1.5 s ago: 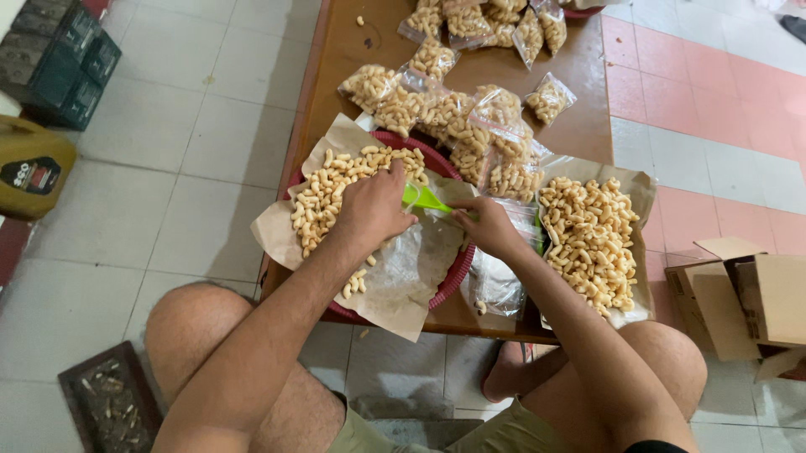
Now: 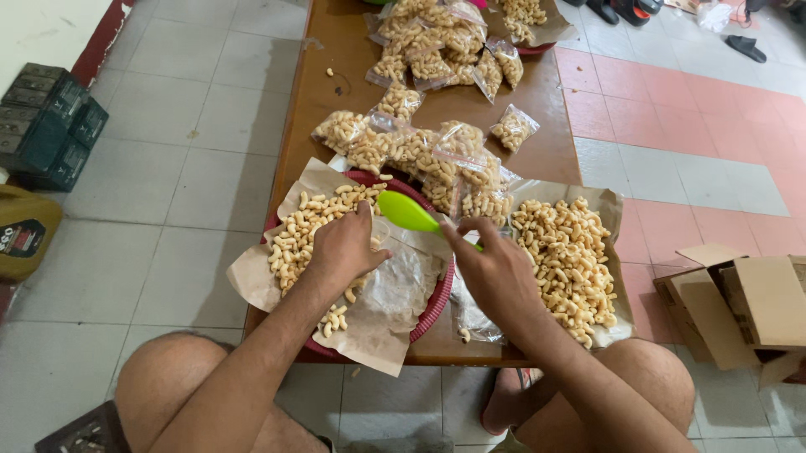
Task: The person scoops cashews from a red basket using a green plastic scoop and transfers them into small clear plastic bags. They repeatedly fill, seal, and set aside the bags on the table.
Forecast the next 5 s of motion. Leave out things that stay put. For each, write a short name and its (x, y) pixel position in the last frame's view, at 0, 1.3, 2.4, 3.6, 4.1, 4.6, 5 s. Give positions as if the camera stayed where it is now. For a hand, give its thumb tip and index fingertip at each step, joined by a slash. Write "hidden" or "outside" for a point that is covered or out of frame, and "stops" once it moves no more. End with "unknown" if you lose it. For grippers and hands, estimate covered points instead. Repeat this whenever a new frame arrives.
green plastic scoop: (413, 214) (417, 273) (402, 226) (424, 277) (400, 255) (416, 197) (420, 186)
small clear plastic bag: (377, 247) (376, 227) (352, 222) (368, 231) (362, 230) (376, 242) (388, 242)
left hand: (390, 257)/(365, 217) (397, 236)/(381, 192) (375, 224)/(352, 184) (395, 242)/(385, 202) (391, 242)/(382, 199) (395, 257)/(380, 224) (414, 253)/(403, 217)
right hand: (462, 250)/(440, 227) (446, 283)/(439, 271) (434, 247)/(428, 234) (461, 277)/(452, 273) (425, 266)/(420, 259) (455, 233)/(448, 212) (479, 226)/(466, 202)

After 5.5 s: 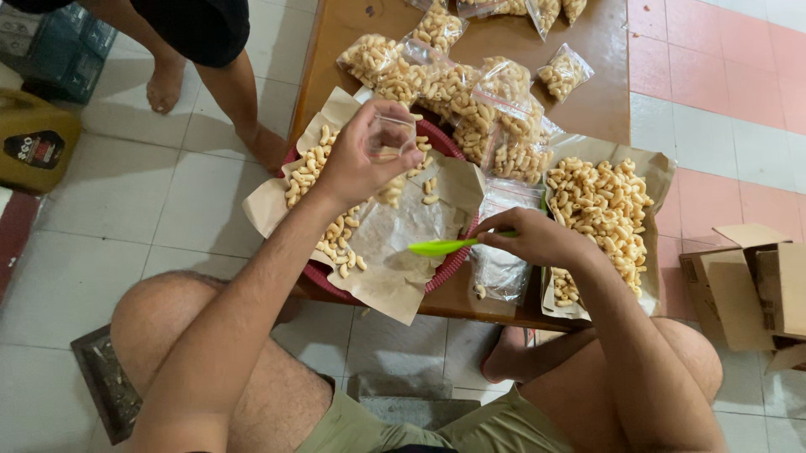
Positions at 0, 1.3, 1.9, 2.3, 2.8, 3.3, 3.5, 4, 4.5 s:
green plastic scoop: (441, 247) (434, 137) (390, 277) (396, 198) (443, 122) (413, 254) (385, 219) (431, 168) (446, 131)
small clear plastic bag: (392, 148) (402, 169) (376, 134) (375, 137) (390, 169) (391, 149) (386, 147) (372, 148) (391, 159)
left hand: (421, 162)/(403, 117) (426, 188)/(410, 142) (412, 147)/(394, 104) (405, 154)/(390, 110) (421, 187)/(411, 151) (423, 162)/(410, 122) (421, 160)/(406, 118) (406, 168)/(392, 123) (405, 187)/(393, 147)
right hand: (474, 235)/(466, 233) (493, 191)/(479, 156) (425, 267)/(415, 268) (427, 214)/(419, 201) (500, 181)/(489, 146) (452, 239)/(445, 247) (431, 218)/(423, 226) (458, 188)/(456, 174) (492, 179)/(487, 155)

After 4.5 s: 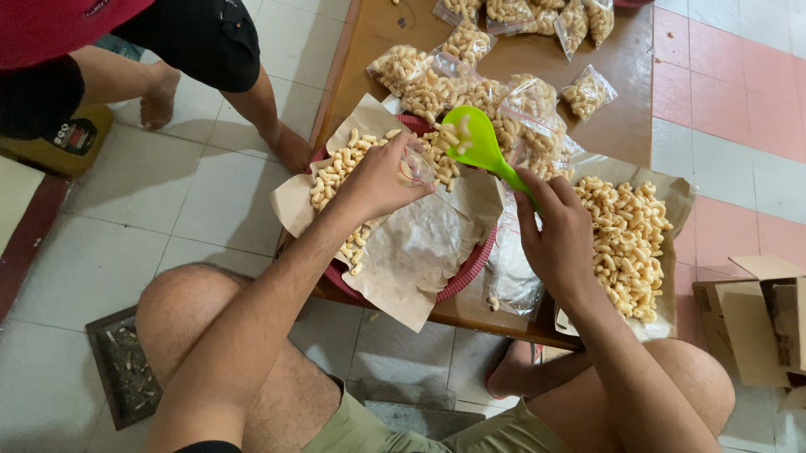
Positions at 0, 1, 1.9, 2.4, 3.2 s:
green plastic scoop: (476, 142) (498, 161) (450, 186) (459, 142) (465, 232)
small clear plastic bag: (418, 166) (434, 166) (402, 133) (405, 152) (441, 137)
left hand: (430, 193)/(421, 155) (458, 186)/(454, 140) (431, 148)/(420, 110) (425, 173)/(414, 130) (480, 155)/(459, 100)
right hand: (518, 191)/(515, 168) (531, 199)/(527, 183) (488, 212)/(478, 194) (522, 200)/(508, 167) (510, 253)/(495, 240)

